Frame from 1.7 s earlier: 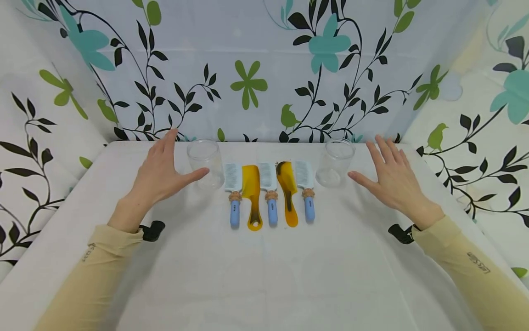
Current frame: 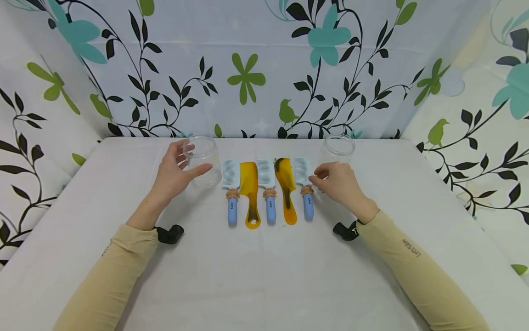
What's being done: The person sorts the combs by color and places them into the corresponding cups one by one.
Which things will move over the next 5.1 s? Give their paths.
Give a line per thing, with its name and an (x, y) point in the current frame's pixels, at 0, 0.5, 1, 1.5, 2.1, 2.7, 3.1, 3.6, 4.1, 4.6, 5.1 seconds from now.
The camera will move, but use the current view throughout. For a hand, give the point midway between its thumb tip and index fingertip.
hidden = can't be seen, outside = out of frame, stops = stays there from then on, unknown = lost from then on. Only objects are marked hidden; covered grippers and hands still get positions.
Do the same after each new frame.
light blue bear comb: (307, 188) (305, 187) (304, 188) (304, 189) (304, 188) (303, 186) (301, 183) (287, 167) (265, 158) (247, 149) (233, 133)
right hand: (307, 177) (303, 181) (299, 180) (301, 178) (303, 174) (302, 172) (300, 169) (289, 156) (269, 146) (250, 139) (237, 124)

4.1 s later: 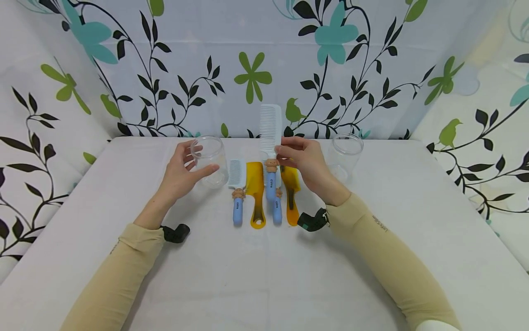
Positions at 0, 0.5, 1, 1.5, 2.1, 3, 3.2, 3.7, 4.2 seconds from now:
light blue bear comb: (271, 157) (253, 148) (239, 132) (239, 114) (227, 117) (209, 153) (211, 153) (216, 151) (216, 151)
right hand: (275, 145) (256, 138) (243, 123) (243, 107) (230, 114) (209, 134) (212, 134) (223, 135) (239, 140)

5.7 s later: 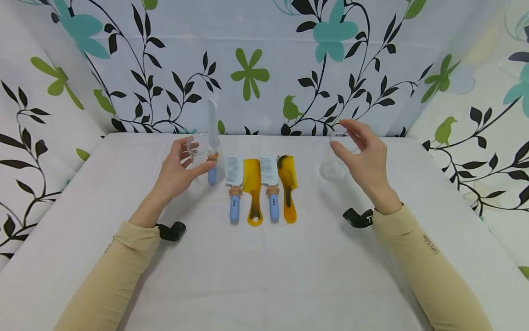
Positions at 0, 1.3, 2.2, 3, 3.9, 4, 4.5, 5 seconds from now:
amber and black comb: (288, 186) (288, 186) (288, 186) (288, 186) (288, 186) (288, 186) (288, 186) (301, 187)
left hand: (198, 150) (199, 149) (188, 132) (266, 140) (302, 159) (303, 164) (292, 176) (288, 179)
right hand: (331, 133) (334, 148) stops

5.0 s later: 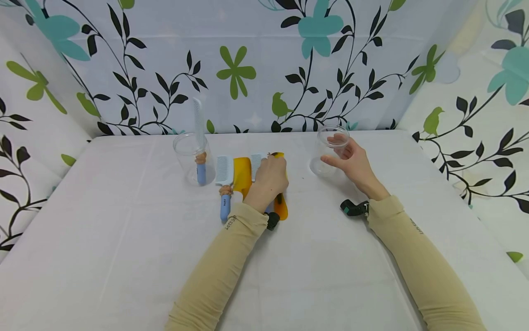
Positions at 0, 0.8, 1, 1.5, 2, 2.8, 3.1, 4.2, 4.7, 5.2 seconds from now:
amber and black comb: (281, 188) (282, 186) (282, 186) (282, 182) (283, 181) (286, 180) (286, 180) (290, 180) (293, 168) (300, 150)
left hand: (279, 177) (279, 173) (280, 172) (278, 168) (280, 174) (283, 179) (283, 179) (289, 173) (290, 159) (295, 146)

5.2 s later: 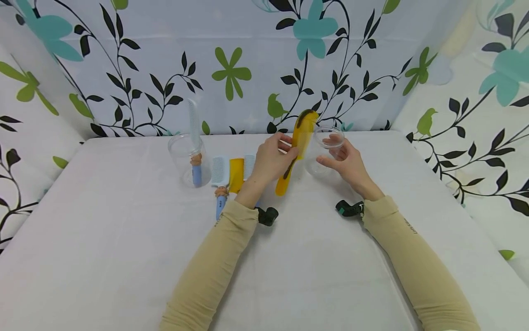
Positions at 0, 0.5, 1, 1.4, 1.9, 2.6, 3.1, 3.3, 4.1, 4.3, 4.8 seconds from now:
amber and black comb: (296, 151) (309, 127) (301, 113) (295, 110) (301, 115) (317, 128) (320, 135) stops
left hand: (291, 146) (303, 125) (291, 110) (284, 109) (292, 114) (302, 121) (305, 120) (304, 120) (289, 118) (277, 123) (207, 115)

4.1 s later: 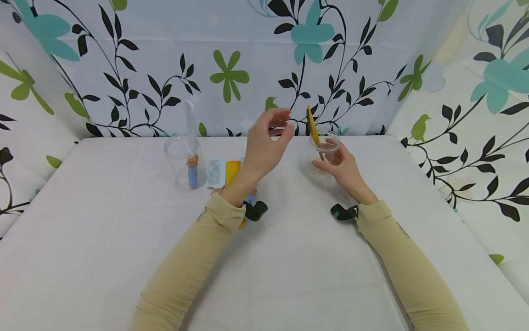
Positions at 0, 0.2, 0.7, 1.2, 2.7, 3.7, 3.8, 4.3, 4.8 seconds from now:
left hand: (286, 121) (274, 125) (205, 117) (166, 123) (182, 148) stops
right hand: (315, 150) (316, 150) (315, 150) (315, 150) (319, 142) (287, 139) (276, 142) (249, 156) (246, 170)

